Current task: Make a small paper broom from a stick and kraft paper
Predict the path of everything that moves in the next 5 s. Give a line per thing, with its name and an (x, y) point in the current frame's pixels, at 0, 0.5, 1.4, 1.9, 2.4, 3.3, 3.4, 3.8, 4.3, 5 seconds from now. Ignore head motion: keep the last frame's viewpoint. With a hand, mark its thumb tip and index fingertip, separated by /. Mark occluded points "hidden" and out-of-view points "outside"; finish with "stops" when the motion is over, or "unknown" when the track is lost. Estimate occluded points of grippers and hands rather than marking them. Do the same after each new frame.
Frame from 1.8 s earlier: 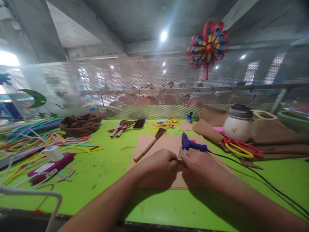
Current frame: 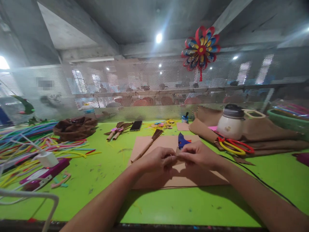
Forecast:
small piece of brown kraft paper: (176, 155) (178, 157) (184, 165) (182, 163) (175, 168) (176, 167) (176, 167) (176, 169) (178, 171) (175, 170)
left hand: (177, 158)/(173, 166) (178, 159)/(172, 167) (176, 165)/(175, 170) (174, 150)/(177, 153) (171, 168)/(173, 169) (174, 169)/(175, 172) (174, 170)/(175, 172) (170, 171)/(173, 173) (169, 172)/(169, 172) (169, 170)/(172, 169)
right hand: (179, 156)/(184, 164) (181, 155)/(186, 161) (191, 168)/(178, 158) (181, 162)/(183, 168) (180, 169)/(179, 173) (180, 169)/(180, 172) (180, 169)/(179, 173) (184, 169)/(179, 173) (188, 173)/(188, 173) (184, 171)/(188, 172)

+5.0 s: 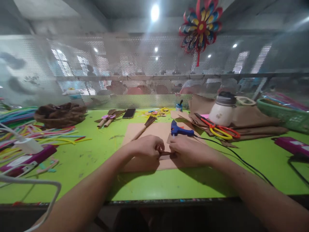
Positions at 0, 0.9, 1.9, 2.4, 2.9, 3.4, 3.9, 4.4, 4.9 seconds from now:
small piece of brown kraft paper: (166, 155) (165, 144) (165, 145) (165, 149) (166, 145) (166, 146) (172, 147) (167, 146) (166, 154)
left hand: (159, 155)/(163, 154) (169, 144)/(164, 152) (166, 150)/(161, 154) (163, 151)/(157, 154) (165, 147)/(159, 151) (163, 148)/(159, 151) (168, 150)/(167, 155) (167, 145)/(168, 147) (163, 155)/(165, 156)
right hand: (174, 156)/(177, 156) (169, 143)/(169, 149) (167, 147)/(171, 151) (169, 149)/(173, 153) (172, 145)/(175, 149) (173, 145)/(174, 149) (177, 151)/(168, 147) (171, 154)/(171, 156) (171, 155)/(170, 159)

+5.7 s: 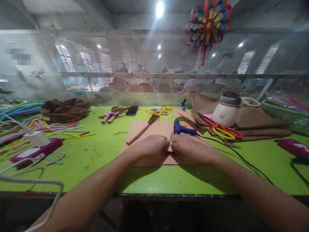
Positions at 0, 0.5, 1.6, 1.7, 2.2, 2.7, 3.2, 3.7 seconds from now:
small piece of brown kraft paper: (170, 152) (171, 153) (171, 142) (171, 141) (172, 141) (174, 142) (173, 139) (180, 141)
left hand: (167, 153)/(162, 155) (167, 155)/(164, 154) (171, 143)/(163, 148) (173, 143)/(165, 149) (175, 142)/(166, 149) (175, 144)/(170, 149) (171, 142)/(165, 147) (176, 148)/(180, 153)
right hand: (174, 154)/(180, 155) (177, 153)/(182, 154) (175, 142)/(171, 138) (175, 141)/(171, 141) (177, 140)/(178, 145) (174, 142)/(178, 147) (178, 134)/(179, 142) (182, 146)/(177, 143)

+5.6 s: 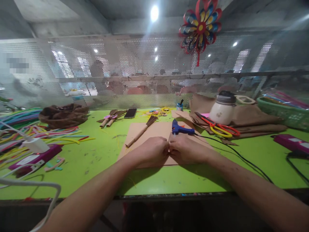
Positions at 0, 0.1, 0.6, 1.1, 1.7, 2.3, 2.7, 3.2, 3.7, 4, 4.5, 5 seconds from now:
small piece of brown kraft paper: (169, 152) (168, 152) (169, 152) (170, 152) (165, 149) (163, 141) (168, 133) (170, 135) (170, 131) (170, 128) (170, 130) (169, 139)
left hand: (164, 151)/(165, 156) (164, 152)/(164, 156) (164, 155)/(163, 156) (169, 154)/(163, 156) (163, 145)/(168, 145) (164, 139)/(162, 146) (169, 135)/(170, 141) (166, 137)/(163, 143) (165, 134)/(163, 137) (165, 133)/(164, 132) (160, 132)/(164, 134) (163, 145)/(163, 148)
right hand: (172, 152)/(173, 155) (172, 153)/(173, 155) (175, 154)/(180, 156) (174, 155)/(176, 156) (177, 149)/(177, 152) (169, 143)/(165, 144) (170, 133)/(170, 137) (172, 132)/(177, 137) (177, 129)/(177, 132) (178, 130)/(175, 128) (177, 131)/(176, 132) (175, 145)/(175, 146)

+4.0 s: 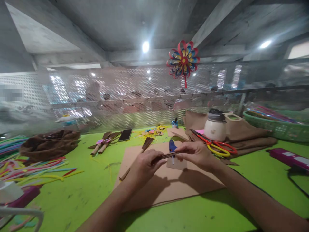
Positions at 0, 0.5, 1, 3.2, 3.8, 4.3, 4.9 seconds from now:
small piece of brown kraft paper: (169, 155) (170, 156) (170, 166) (174, 165) (173, 165) (171, 182) (172, 174)
left hand: (165, 161)/(164, 158) (160, 159)/(164, 161) (165, 175)/(165, 178) unknown
right hand: (178, 157)/(175, 154) (178, 157)/(176, 157) (177, 173)/(178, 174) (184, 168)/(186, 172) (179, 165)/(183, 168) (179, 193)/(184, 196) (175, 167)/(171, 165)

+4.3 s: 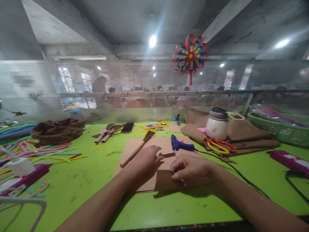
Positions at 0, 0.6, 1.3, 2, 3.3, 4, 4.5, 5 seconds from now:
small piece of brown kraft paper: (167, 171) (169, 164) (171, 160) (171, 165) (169, 166) (169, 166) stops
left hand: (162, 155)/(162, 152) (165, 157)/(160, 164) (165, 147)/(167, 148) (170, 154)/(163, 165) (169, 157)/(166, 165) (169, 157)/(168, 165) (167, 157)/(165, 165) (168, 155)/(166, 163)
right hand: (174, 180)/(179, 183) (172, 157)/(168, 156) (174, 150)/(172, 147) (173, 155)/(170, 154) (170, 156)/(168, 155) (169, 154)/(172, 157) (175, 147)/(178, 152) (170, 153)/(171, 151)

